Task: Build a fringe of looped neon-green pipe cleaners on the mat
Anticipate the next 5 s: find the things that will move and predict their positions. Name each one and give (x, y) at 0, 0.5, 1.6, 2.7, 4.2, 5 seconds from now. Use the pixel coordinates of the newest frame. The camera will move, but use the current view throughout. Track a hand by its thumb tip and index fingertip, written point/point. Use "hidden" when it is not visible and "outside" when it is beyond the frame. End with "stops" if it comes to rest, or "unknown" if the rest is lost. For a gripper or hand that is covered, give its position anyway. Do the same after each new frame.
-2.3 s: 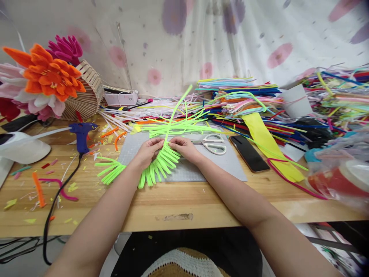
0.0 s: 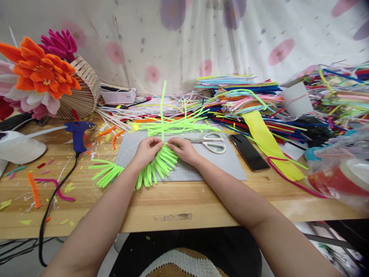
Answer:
neon-green looped pipe cleaner fringe: (149, 169) (149, 169) (147, 170) (145, 170) (130, 168) (128, 165)
neon-green pipe cleaner: hidden hidden hidden hidden (174, 131) (202, 97)
left hand: (167, 143)/(162, 144) (167, 143)/(163, 144) (160, 141)/(157, 143) (163, 142)/(161, 142) (152, 147)/(154, 142) (158, 141)/(156, 138)
right hand: (167, 145)/(166, 147) (168, 144)/(167, 148) (167, 145)/(166, 148) (168, 145)/(167, 147) (172, 139)/(171, 136) (201, 90)/(198, 93)

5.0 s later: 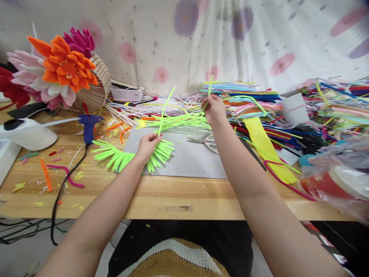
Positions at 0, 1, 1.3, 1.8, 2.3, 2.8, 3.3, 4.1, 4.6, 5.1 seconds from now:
neon-green looped pipe cleaner fringe: (135, 158) (139, 157) (129, 152) (131, 152) (139, 158) (133, 149) (147, 155) stops
neon-green pipe cleaner: hidden (203, 124) (203, 124) (206, 137) (175, 112) (176, 109) (206, 147) stops
neon-green pipe cleaner: (208, 100) (171, 143) (207, 63) hidden hidden hidden hidden hidden hidden hidden
left hand: (164, 137)/(163, 135) (165, 138)/(162, 132) (146, 129)/(142, 128) (151, 129)/(149, 128) (166, 147)/(164, 141) (152, 128)/(150, 128) (172, 141)/(168, 136) (172, 143)/(167, 143) stops
right hand: (207, 93)/(204, 95) (178, 143)/(175, 144) (203, 51)/(198, 49) (202, 134)/(208, 135) (185, 118)/(186, 121) (185, 115)/(184, 113) (176, 141)/(173, 142) (174, 144)/(172, 146) stops

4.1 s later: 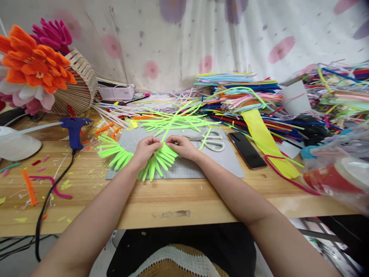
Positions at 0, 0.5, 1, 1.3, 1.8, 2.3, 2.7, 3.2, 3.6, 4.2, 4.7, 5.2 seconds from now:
neon-green pipe cleaner: (201, 148) (201, 148) (201, 148) (201, 148) (202, 149) (203, 149) (202, 149) (200, 148) (201, 148) (202, 148) (200, 145) (200, 138)
right hand: (167, 145)/(166, 147) (166, 144)/(165, 147) (165, 143)/(165, 145) (166, 143)/(166, 145) (165, 141)/(166, 143) (166, 141)/(170, 138) (167, 142)/(169, 140) (167, 143)/(165, 144) stops

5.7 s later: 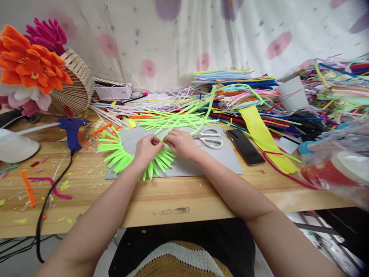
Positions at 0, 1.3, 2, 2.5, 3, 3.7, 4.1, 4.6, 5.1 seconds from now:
neon-green pipe cleaner: (199, 129) (199, 136) (198, 140) (196, 137) (197, 135) (199, 135) (201, 136) (200, 136) (198, 137)
left hand: (161, 144)/(160, 143) (165, 144)/(161, 145) (157, 136)/(157, 138) (162, 136)/(159, 137) (160, 134)/(156, 134) (160, 134)/(159, 137) (159, 134)/(159, 132) (157, 134)/(155, 133) (162, 136)/(161, 135)
right hand: (167, 142)/(164, 143) (168, 141)/(165, 142) (165, 143)/(163, 144) (165, 141)/(161, 139) (163, 141)/(159, 140) (168, 138)/(164, 138) (169, 137)/(167, 137) (171, 138)/(168, 140) (171, 141)/(172, 142)

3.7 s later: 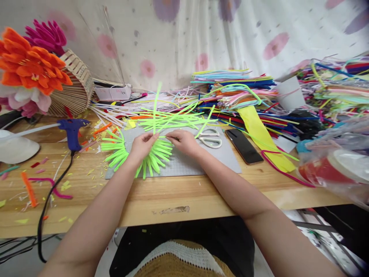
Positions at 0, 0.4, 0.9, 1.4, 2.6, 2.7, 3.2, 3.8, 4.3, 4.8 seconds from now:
neon-green pipe cleaner: (198, 135) (200, 136) (199, 136) (197, 137) (150, 129) (144, 137) (151, 136) (149, 128) stops
left hand: (160, 134)/(158, 137) (159, 134)/(158, 132) (156, 134)/(155, 133) (162, 136)/(160, 135) (158, 135)/(158, 134) (159, 135)/(159, 134) (159, 135)/(159, 134) (157, 135)/(157, 132) (159, 136)/(157, 129) (160, 136)/(157, 139)
right hand: (167, 137)/(164, 138) (169, 137)/(166, 137) (171, 138)/(168, 140) (171, 141)/(172, 142) (167, 134)/(170, 138) (167, 134)/(168, 138) (167, 136)/(168, 140) (169, 137)/(170, 142) (164, 141)/(165, 145) (165, 142)/(166, 145)

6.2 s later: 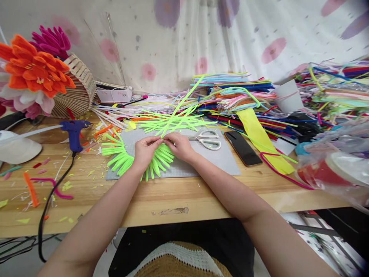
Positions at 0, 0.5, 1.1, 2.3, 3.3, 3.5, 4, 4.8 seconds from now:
neon-green pipe cleaner: (163, 133) (166, 134) (160, 137) (148, 136) (156, 133) (161, 131) (165, 132) (166, 130)
right hand: (164, 141)/(161, 142) (166, 137)/(165, 139) (165, 142)/(164, 141) (164, 142)/(166, 142) (165, 136)/(167, 139) (166, 135)/(167, 139) (170, 136)/(167, 134) (169, 140)/(168, 141)

